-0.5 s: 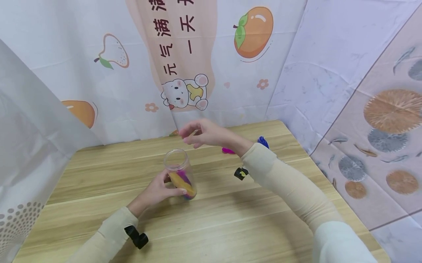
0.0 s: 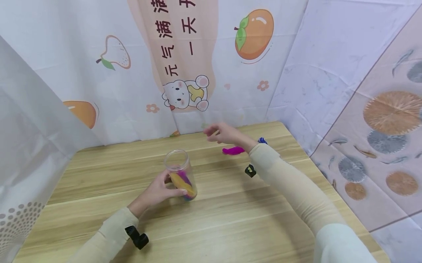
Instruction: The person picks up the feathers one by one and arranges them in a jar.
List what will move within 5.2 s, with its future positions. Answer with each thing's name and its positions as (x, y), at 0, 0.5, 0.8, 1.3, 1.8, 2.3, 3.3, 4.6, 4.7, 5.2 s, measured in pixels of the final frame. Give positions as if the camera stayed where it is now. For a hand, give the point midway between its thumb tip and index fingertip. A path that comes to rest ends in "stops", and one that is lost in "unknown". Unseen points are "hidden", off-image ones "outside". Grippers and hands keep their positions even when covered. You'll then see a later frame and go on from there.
magenta feather: (234, 150) (234, 150) (234, 150) (232, 151) (232, 151) (232, 151) (232, 150) (226, 149) (225, 149) (222, 147)
right hand: (204, 137) (223, 141) (230, 143) (233, 147) (234, 149) (236, 151) (235, 152) (226, 149) (225, 149) (217, 145)

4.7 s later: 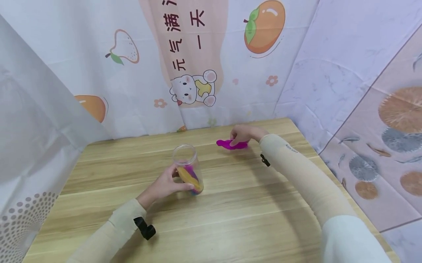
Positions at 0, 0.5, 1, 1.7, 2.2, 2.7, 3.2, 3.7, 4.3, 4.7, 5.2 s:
magenta feather: (232, 145) (229, 143) (228, 143) (222, 142) (218, 142) (215, 142) (210, 141) (208, 139) (205, 141) (203, 141) (194, 142)
right hand: (232, 145) (224, 141) (223, 142) (218, 141) (214, 140) (210, 141) (206, 139) (203, 136) (199, 137) (197, 138) (188, 138)

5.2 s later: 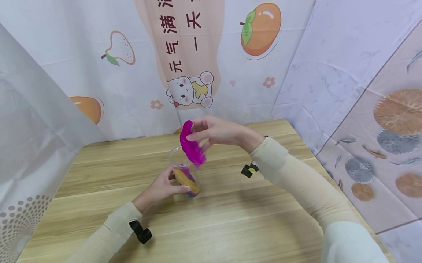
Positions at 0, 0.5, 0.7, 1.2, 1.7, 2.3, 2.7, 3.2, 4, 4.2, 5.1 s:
magenta feather: (191, 144) (181, 136) (178, 136) (178, 141) (179, 145) (180, 146) (180, 148) (187, 180) stops
right hand: (184, 140) (175, 133) (173, 133) (172, 138) (173, 143) (174, 143) (175, 142) (176, 140) (193, 137) (205, 134) (255, 126)

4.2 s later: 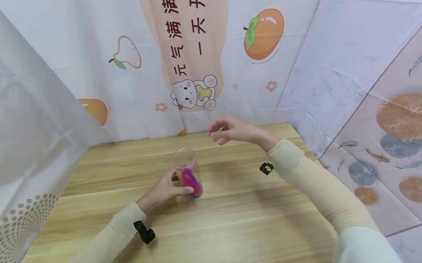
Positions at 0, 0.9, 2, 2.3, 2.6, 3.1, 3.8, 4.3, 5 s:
right hand: (208, 135) (257, 128) (269, 148) stops

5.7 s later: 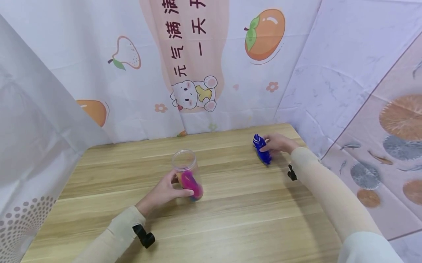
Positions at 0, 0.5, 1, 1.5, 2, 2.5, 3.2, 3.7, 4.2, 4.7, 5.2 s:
dark blue feather: (262, 150) (254, 146) (250, 146) (245, 146) (239, 147) (233, 148) (227, 150) (220, 152) (214, 152) (209, 153) (205, 151)
right hand: (261, 147) (253, 142) (247, 143) (240, 143) (233, 144) (226, 145) (220, 146) (213, 147) (208, 148) (203, 147) (199, 146)

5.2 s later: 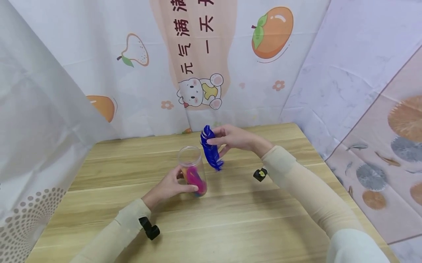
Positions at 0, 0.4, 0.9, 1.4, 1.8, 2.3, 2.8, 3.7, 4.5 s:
dark blue feather: (210, 148) (207, 147) (202, 146) (197, 143) (196, 141) (191, 137) (189, 136) (188, 146) (193, 176)
right hand: (204, 143) (200, 141) (195, 140) (190, 135) (188, 132) (186, 127) (183, 126) (181, 135) (182, 135)

